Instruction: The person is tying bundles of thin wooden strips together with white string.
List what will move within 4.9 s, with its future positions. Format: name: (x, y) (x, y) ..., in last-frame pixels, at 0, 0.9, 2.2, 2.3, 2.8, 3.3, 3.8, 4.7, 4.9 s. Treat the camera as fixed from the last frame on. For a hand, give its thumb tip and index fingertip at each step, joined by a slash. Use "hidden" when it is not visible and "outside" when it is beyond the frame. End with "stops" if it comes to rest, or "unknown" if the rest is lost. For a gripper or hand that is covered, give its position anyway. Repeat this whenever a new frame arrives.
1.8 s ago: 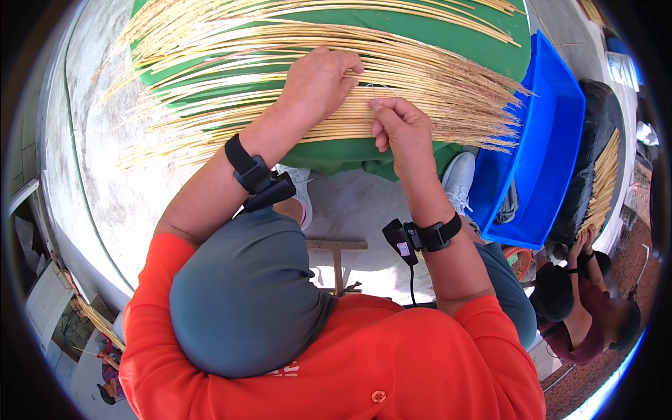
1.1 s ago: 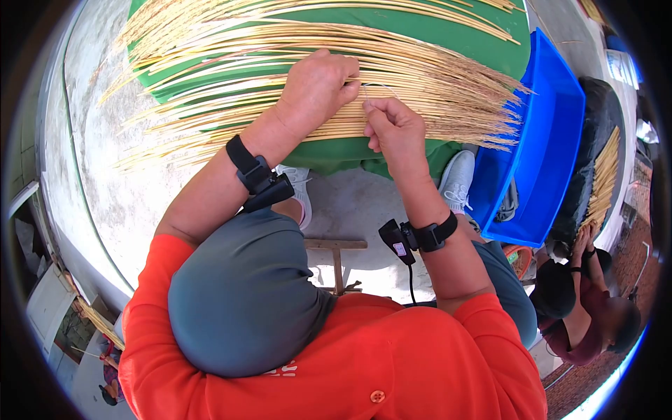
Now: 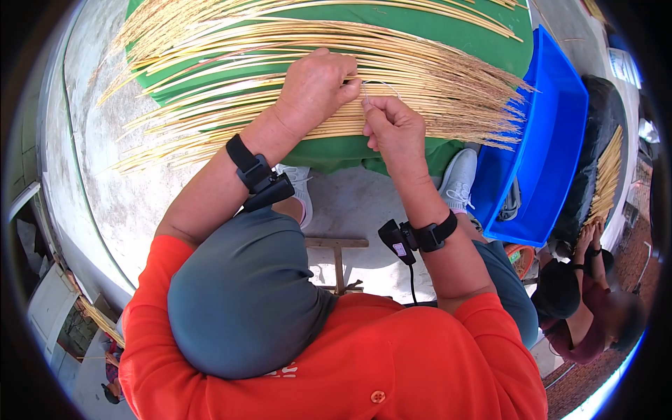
bundle of thin wooden strips: (351, 102) (351, 103) (346, 104) (346, 103) (345, 105) (343, 106) (346, 116) stops
white string: (386, 85) (387, 85) (381, 103) (374, 112) (373, 102) (365, 102) (397, 66) (414, 68) (405, 71)
metal needle: (366, 91) (365, 91) (358, 81) (360, 77) (365, 69) (361, 67) (476, 33) (521, 41) (493, 49)
right hand: (367, 103)/(362, 107) (366, 100)/(360, 106) (387, 74)/(390, 76) (379, 71)/(384, 67) (363, 65)/(368, 65) (367, 60)/(369, 62) (482, 26)/(470, 27) (517, 37)/(513, 36) (497, 41)/(493, 42)

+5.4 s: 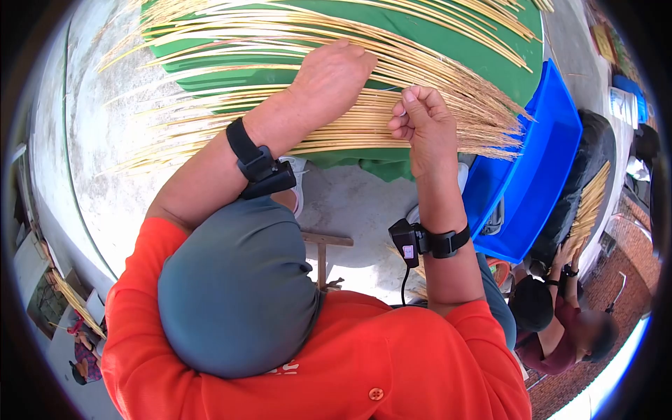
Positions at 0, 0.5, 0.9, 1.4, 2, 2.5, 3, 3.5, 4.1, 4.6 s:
metal needle: (410, 92) (392, 99) (379, 98) (379, 96) (379, 96) (380, 95) (379, 96) (377, 90) (377, 100) (375, 97)
left hand: (360, 73)/(359, 69) (368, 74)/(361, 73) (366, 74)/(360, 72) (368, 72)/(359, 71) (367, 74)/(361, 73) (371, 74)/(363, 76) (369, 78)/(362, 80) (364, 80)/(362, 85) (359, 76)/(361, 78) (364, 75)/(359, 76)
right hand: (412, 88)/(408, 89) (391, 101)/(387, 103) (379, 110)/(376, 110) (377, 109)/(375, 109) (377, 106)/(374, 107) (377, 105)/(373, 106) (377, 101)/(373, 105) (376, 97)/(374, 101) (376, 112)/(375, 115) (373, 110)/(372, 113)

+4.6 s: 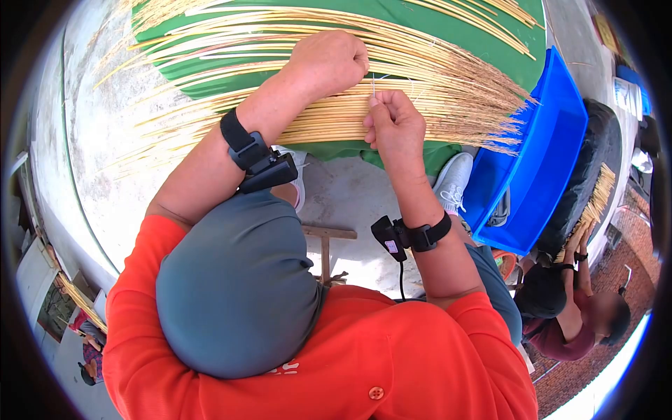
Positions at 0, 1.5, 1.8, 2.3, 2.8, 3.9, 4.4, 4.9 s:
white string: (388, 76) (388, 75) (387, 78) (376, 79) (378, 98) (415, 51) (434, 48) (423, 57)
metal needle: (373, 85) (374, 82) (374, 81) (370, 77) (370, 74) (510, 20) (523, 32) (517, 46)
left hand: (360, 62)/(355, 64) (363, 63)/(356, 67) (363, 66)/(356, 70) (359, 68)/(359, 72) (358, 71)/(358, 67) (357, 73)/(355, 73) (352, 75)/(351, 74) (344, 57)/(347, 54)
right hand: (371, 98)/(371, 101) (373, 92)/(370, 95) (373, 87)/(370, 92) (373, 76)/(374, 82) (377, 67)/(383, 62) (512, 15)/(499, 14) (534, 27)/(518, 24) (524, 42)/(519, 43)

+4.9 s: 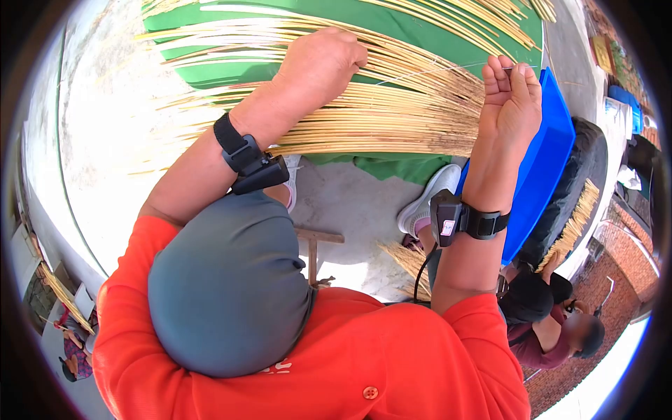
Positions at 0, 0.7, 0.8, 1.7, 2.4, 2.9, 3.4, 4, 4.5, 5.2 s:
white string: (428, 70) (397, 79) stops
metal needle: (517, 67) (432, 92) (424, 94) (402, 93) (384, 91) (381, 90) stops
left hand: (355, 63)/(357, 60) (351, 63)/(351, 58) (352, 63)/(355, 58) (356, 63)/(359, 57) (369, 70)/(366, 59) (365, 70)/(360, 60) (367, 70)/(361, 61) (368, 70)/(361, 60) (371, 63)/(363, 59) (369, 64)/(362, 62)
right hand: (523, 64)/(518, 64) (437, 81)/(430, 86) (426, 85)/(421, 89) (400, 94)/(395, 97) (381, 103)/(382, 104) (379, 102)/(379, 105) (378, 103)/(378, 104) (379, 102)/(378, 103) (379, 99)/(377, 100) (376, 96)/(375, 96)

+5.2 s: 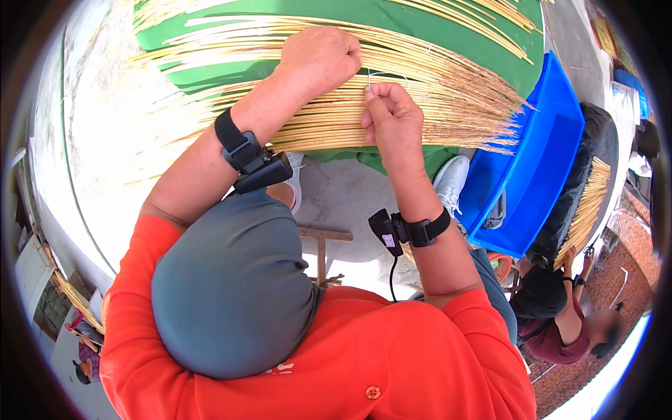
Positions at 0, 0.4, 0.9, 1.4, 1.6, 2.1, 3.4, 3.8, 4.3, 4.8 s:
white string: (388, 73) (387, 71) (385, 72) (374, 73) (375, 74) (367, 101) (416, 55) (421, 70) (401, 76) (380, 74)
metal needle: (369, 80) (368, 78) (367, 78) (364, 74) (363, 73) (365, 68) (510, 44) (496, 74) (432, 68) (393, 72)
left hand: (356, 58)/(350, 56) (356, 57)/(350, 57) (356, 57)/(350, 56) (349, 61)/(347, 65) (351, 61)/(345, 65) (352, 60)/(349, 65) (343, 67)/(340, 66) (335, 56)/(335, 47) (331, 52)/(335, 47) (344, 55)/(337, 52)
right hand: (367, 90)/(366, 90) (366, 87)/(364, 88) (365, 86)/(363, 88) (364, 76)/(362, 80) (365, 72)/(366, 77) (374, 55)/(383, 53) (519, 41)/(508, 39) (507, 66)/(499, 66) (442, 57)/(432, 62) (389, 72)/(385, 72)

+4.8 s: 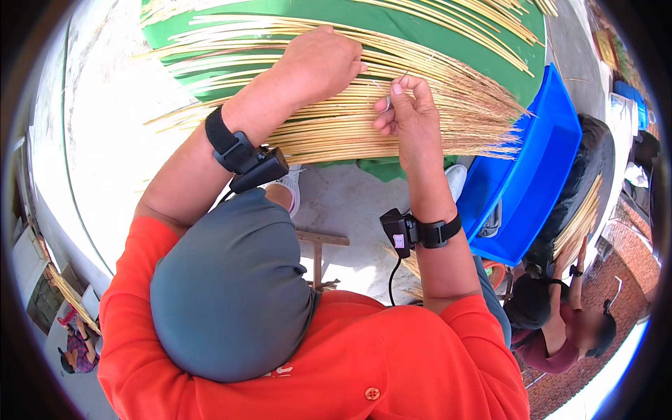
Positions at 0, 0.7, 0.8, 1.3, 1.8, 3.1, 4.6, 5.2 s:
white string: (386, 84) (385, 87) (384, 88) (381, 84) (380, 82) (377, 84) (370, 80) (377, 96)
metal needle: (399, 83) (376, 85) (375, 85) (370, 85) (370, 82) (369, 84) (365, 77) (372, 65)
right hand: (395, 83)/(392, 83) (376, 102)/(373, 102) (374, 103)/(372, 102) (372, 102)/(369, 100) (367, 94)/(365, 95) (368, 94)/(366, 97) (367, 77)/(366, 82) (388, 59)/(393, 57)

